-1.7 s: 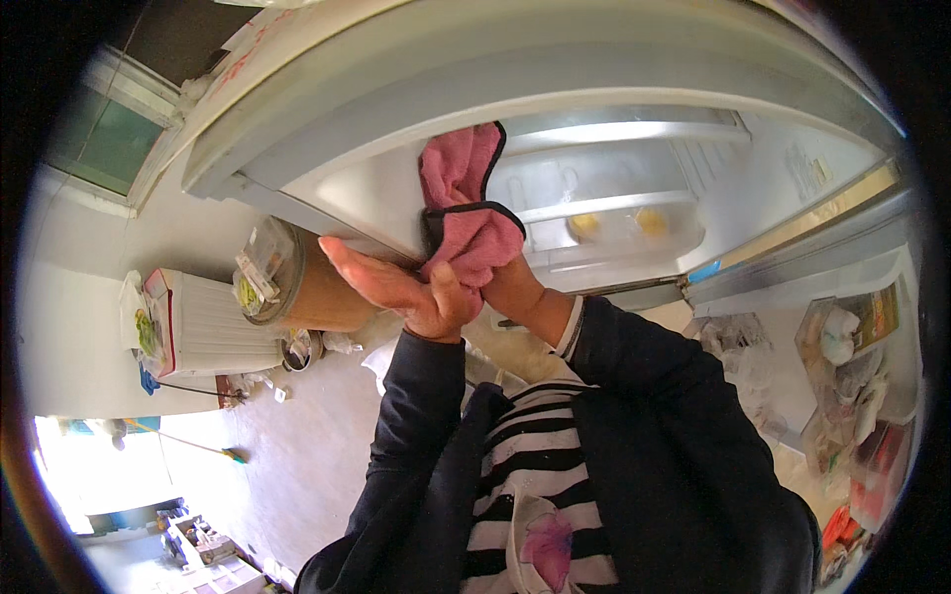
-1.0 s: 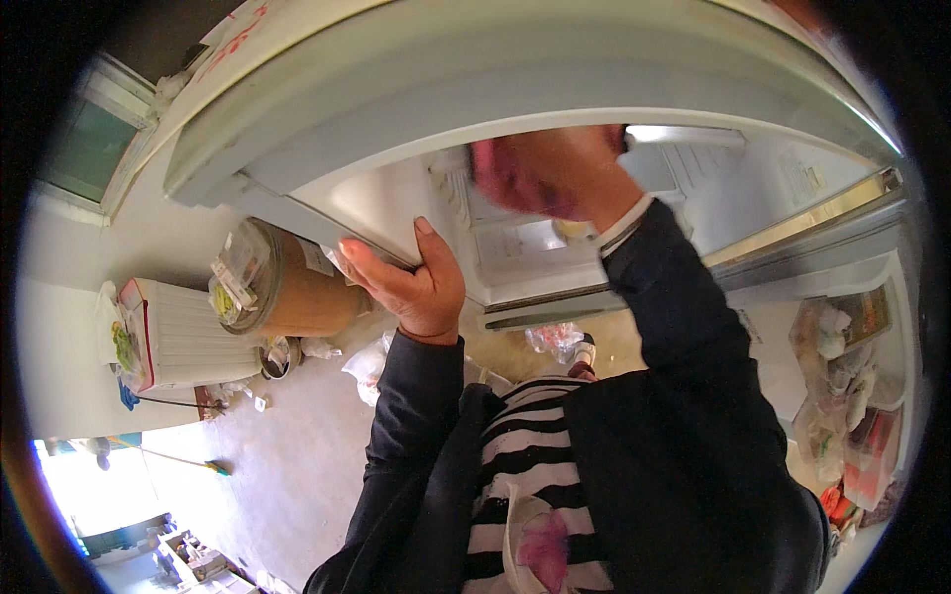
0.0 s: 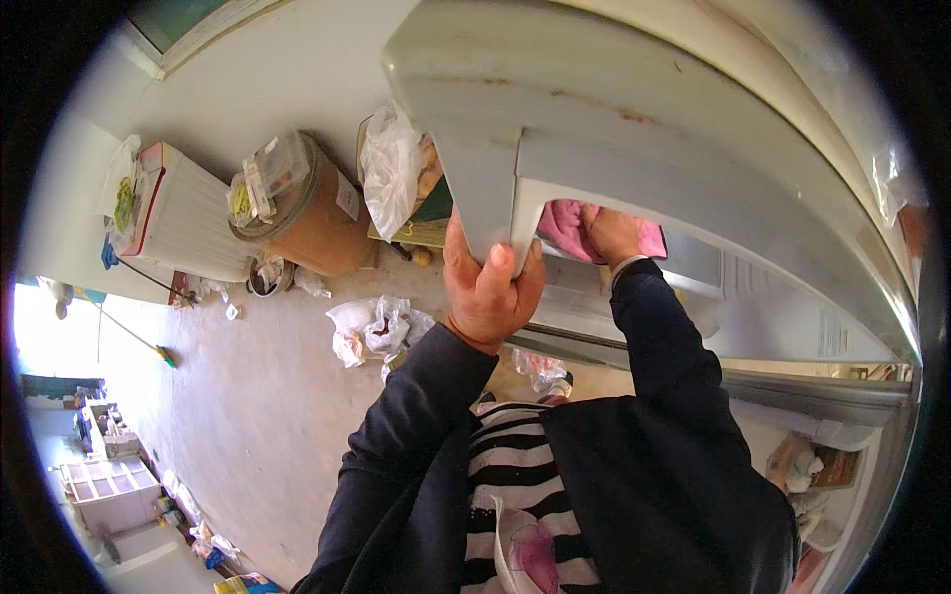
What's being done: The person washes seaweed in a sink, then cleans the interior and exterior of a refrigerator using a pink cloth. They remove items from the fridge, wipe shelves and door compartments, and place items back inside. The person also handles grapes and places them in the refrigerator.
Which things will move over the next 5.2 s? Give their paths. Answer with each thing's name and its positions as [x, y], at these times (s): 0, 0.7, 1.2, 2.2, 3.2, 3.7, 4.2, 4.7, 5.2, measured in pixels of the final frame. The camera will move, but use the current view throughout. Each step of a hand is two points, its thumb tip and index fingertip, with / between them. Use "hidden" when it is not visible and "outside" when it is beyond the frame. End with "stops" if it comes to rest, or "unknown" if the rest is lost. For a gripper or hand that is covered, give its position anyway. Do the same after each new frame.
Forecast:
pink cloth with black trim: [576, 230] [655, 251] [612, 222] [637, 281] [581, 319] [548, 298] [604, 292] [539, 325] [667, 258]
clear plastic fridge drawer: [582, 291] [582, 291] [582, 291] hidden [647, 351] [626, 357] [626, 352] [608, 356] [635, 368]
left hand: [525, 244]/[515, 234] [519, 243]/[482, 226] [528, 257]/[513, 250] [646, 257]/[648, 225] [556, 312]/[552, 292] [555, 291]/[550, 271] [582, 307]/[600, 289] [540, 314]/[539, 297] [640, 284]/[657, 258]
right hand: [581, 203]/[593, 193] [659, 233]/[674, 212] [617, 211]/[625, 192] [637, 253]/[646, 227] [596, 375]/[597, 371] [581, 396]/[584, 389] [619, 336]/[631, 319] [618, 340]/[627, 324] [649, 332]/[689, 295]

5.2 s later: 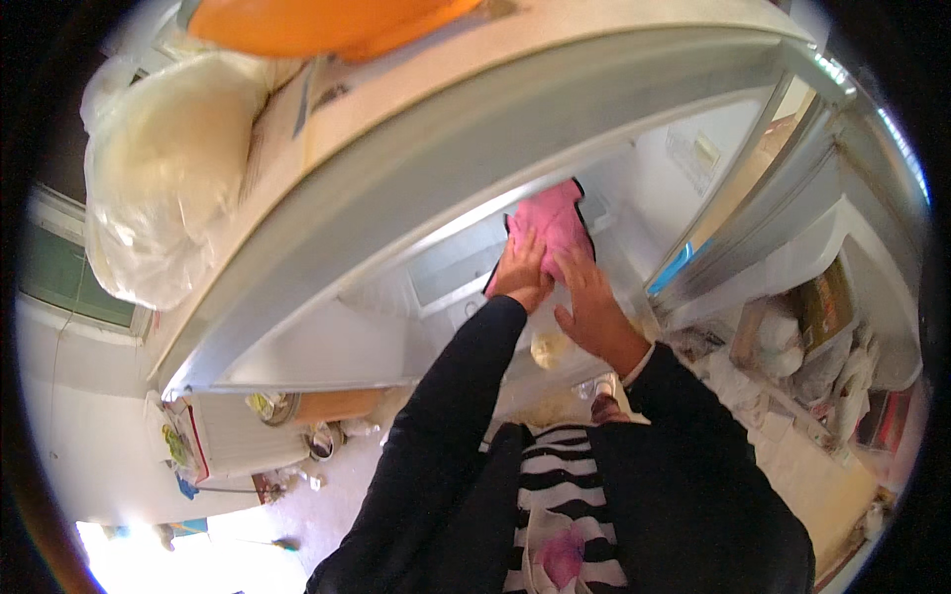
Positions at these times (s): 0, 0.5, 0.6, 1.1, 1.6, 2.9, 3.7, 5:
pink cloth with black trim: [550, 227] [580, 227] [561, 246] [465, 347] [486, 321] [460, 233] [499, 187] [320, 397]
clear plastic fridge drawer: [565, 349] [587, 340] [581, 347] [562, 303] [564, 234] hidden hidden [531, 262]
left hand: [545, 267]/[542, 235] [557, 251]/[574, 232] [530, 264]/[546, 244] [435, 369]/[433, 334] [451, 349]/[449, 316] [427, 240]/[385, 219] [447, 229]/[399, 213] [316, 363]/[304, 327]
right hand: [559, 308]/[561, 252] [598, 377]/[597, 367] [592, 403]/[595, 397] [556, 334]/[564, 332] [525, 283]/[528, 284] [484, 192]/[484, 179] [428, 142]/[429, 101] [295, 390]/[275, 312]

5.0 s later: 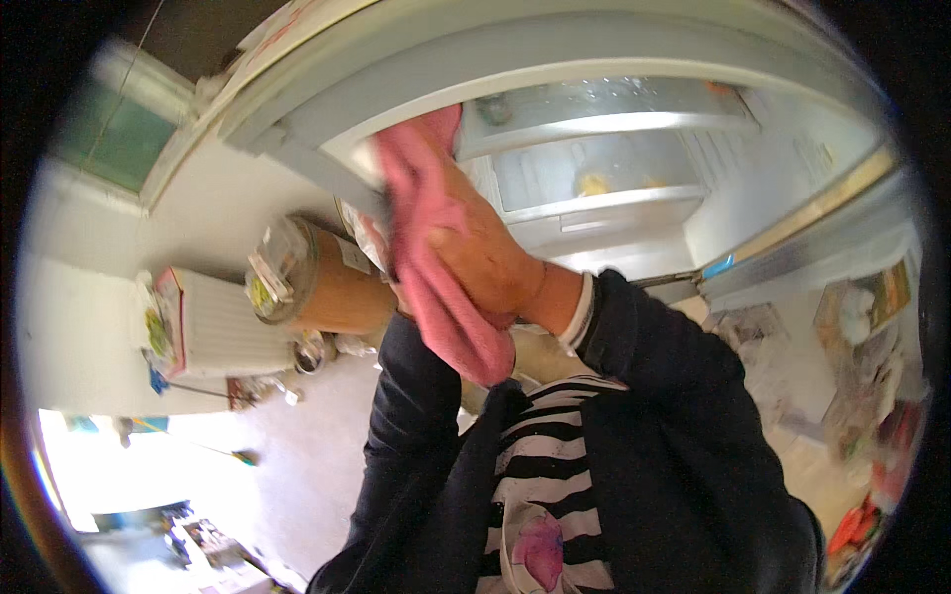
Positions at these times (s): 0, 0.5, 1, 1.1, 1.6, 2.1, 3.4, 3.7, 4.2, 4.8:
pink cloth with black trim: [431, 245] [505, 306] [533, 249] [544, 223] [611, 199] [600, 195] [651, 190] [650, 197] [823, 187] [740, 201]
left hand: [402, 223]/[385, 187] [402, 228]/[367, 198] [528, 342]/[478, 297] [564, 325]/[561, 275] [590, 224]/[581, 190] [569, 201]/[550, 175] [671, 190]/[675, 162] [648, 208]/[658, 193] [804, 147]/[806, 91] [752, 215]/[747, 194]
right hand: [399, 227]/[408, 124] [490, 260]/[486, 244] [536, 218]/[528, 193] [561, 215]/[555, 190] [621, 180]/[627, 174] [629, 175]/[651, 148] [676, 247]/[685, 214] [670, 264]/[674, 229] [700, 358]/[695, 328] [733, 388]/[720, 369]

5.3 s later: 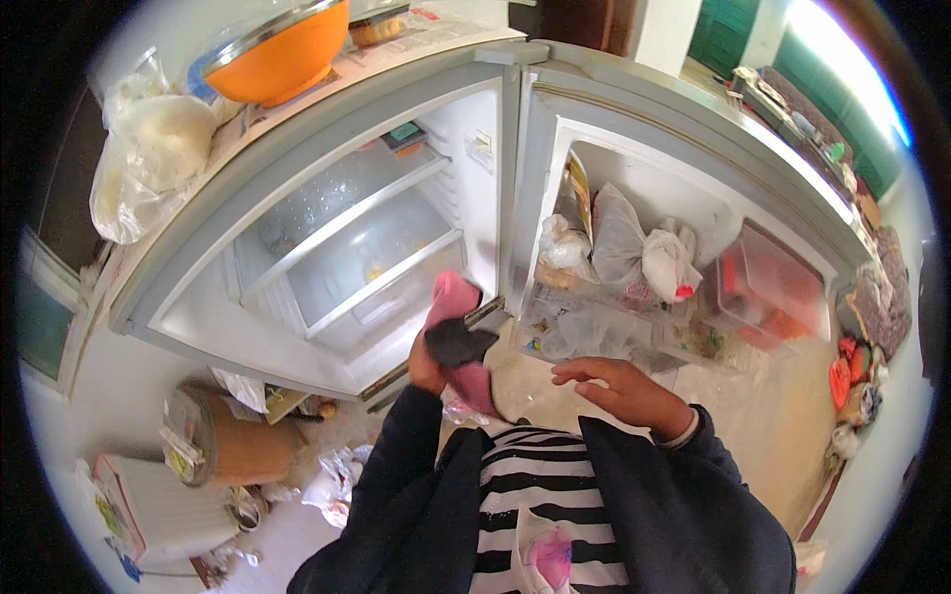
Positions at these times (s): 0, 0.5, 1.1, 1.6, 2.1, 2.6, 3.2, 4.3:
pink cloth with black trim: [461, 339] [406, 390] [356, 416] [342, 444] [348, 447] [350, 447] [338, 477] [334, 466]
orange bowl of eggs: [282, 56] [282, 56] [282, 56] [296, 44] outside [362, 339] [337, 280] [306, 293]
plastic bag of white buns: [152, 156] [152, 156] [152, 156] [152, 156] [152, 156] [152, 156] [152, 156] [206, 100]
left hand: [434, 330]/[444, 315] [384, 385]/[373, 379] [331, 420]/[338, 402] [318, 449]/[323, 433] [321, 447]/[330, 432] [323, 447]/[330, 433] [326, 492]/[324, 478] [315, 478]/[319, 461]
right hand: [580, 387]/[559, 372] [569, 411]/[551, 390] [339, 193]/[323, 134] [351, 53]/[327, 4] [587, 39]/outside [405, 363]/[395, 345] [356, 300]/[349, 285] [154, 55]/[182, 28]

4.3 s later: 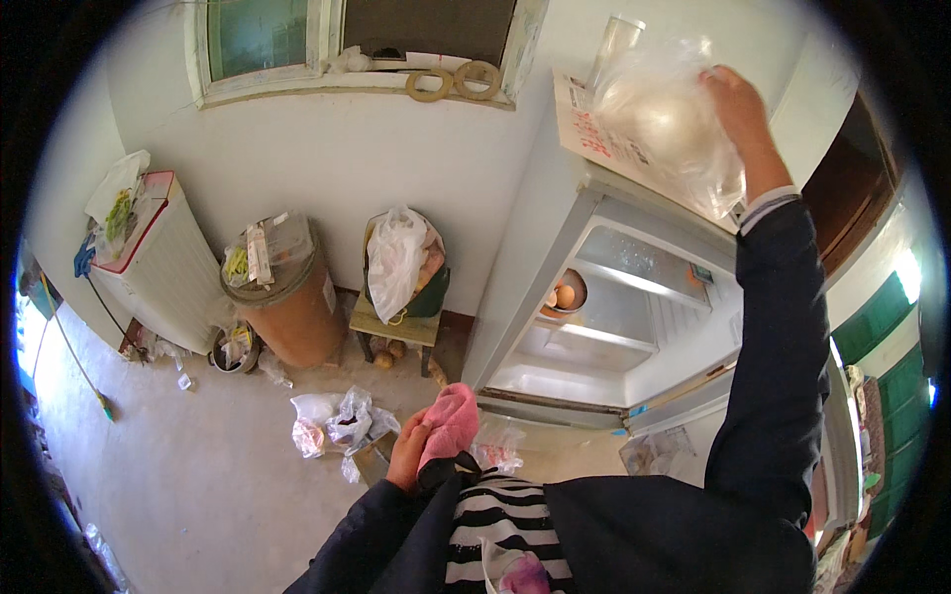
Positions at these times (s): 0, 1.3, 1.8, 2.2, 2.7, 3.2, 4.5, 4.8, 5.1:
pink cloth with black trim: [450, 425] [471, 427] [515, 406] [525, 407] [505, 416] [508, 414] [478, 429] [493, 419] [491, 425]
plastic bag of white buns: [669, 126] [618, 295] [585, 300] [597, 290] stops
small yellow tub with green lid: [773, 224] [773, 224] [773, 224] [773, 224] [784, 221] [635, 372] [633, 300] stops
left hand: [425, 419]/[436, 409] [452, 427]/[453, 418] [501, 409]/[494, 395] [506, 400]/[513, 391] [489, 408]/[494, 399] [492, 406]/[498, 397] [459, 426]/[461, 414] [475, 418]/[481, 406] [472, 420]/[478, 408]
right hand: [698, 69]/[705, 70] [637, 285]/[635, 281] [599, 280]/[608, 281] [711, 317]/[712, 300] [775, 223]/[790, 213] [628, 386]/[640, 359] [603, 371]/[607, 337] [765, 204]/[764, 184] [718, 163]/[738, 155]

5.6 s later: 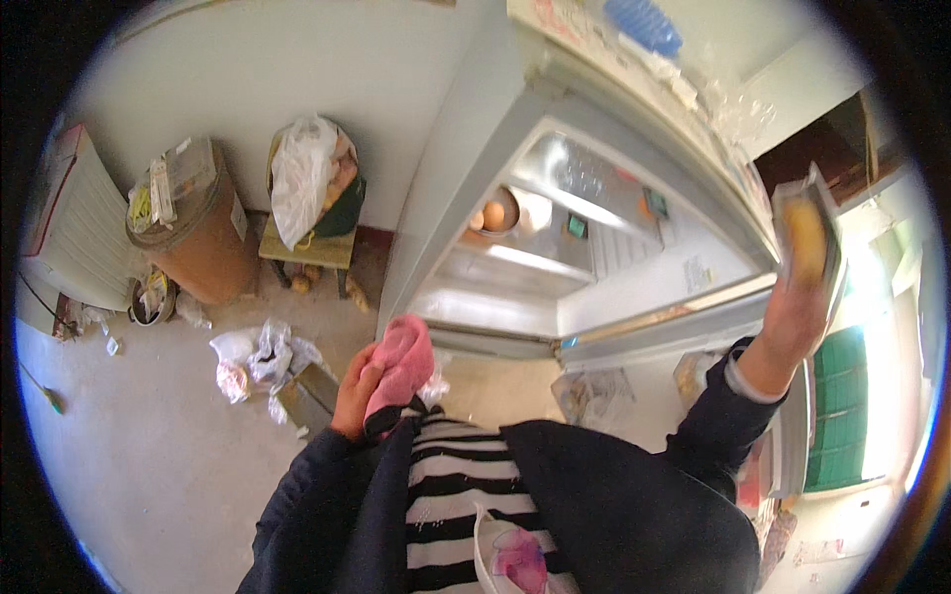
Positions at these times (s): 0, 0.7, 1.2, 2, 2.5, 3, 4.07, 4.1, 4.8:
pink cloth with black trim: [398, 368] [394, 378] [399, 375] [397, 364] [413, 360] [378, 379] [406, 372] [405, 372] [417, 365]
orange bowl of eggs: [493, 214] [493, 214] [493, 214] [493, 214] [493, 214] [490, 201] [487, 191] stops
small yellow tub with green lid: [805, 238] [581, 224] stops
small orange tub with green lid: [654, 203] [654, 203] [654, 203] [654, 203] [654, 203] [654, 203] [648, 203] [648, 202] [783, 234]
left hand: [377, 362]/[385, 348] [373, 378]/[372, 364] [379, 372]/[377, 357] [376, 363]/[379, 349] [393, 355]/[398, 341] [356, 379]/[357, 362] [387, 366]/[391, 352] [384, 367]/[388, 353] [396, 358]/[404, 346]
right hand: [815, 284]/[818, 222] [580, 220]/[592, 212] [572, 256]/[579, 247] [555, 260]/[560, 246] [512, 296]/[509, 281] [485, 210]/[475, 212] [644, 201]/[655, 194] [644, 201]/[655, 196] [789, 274]/[793, 250]

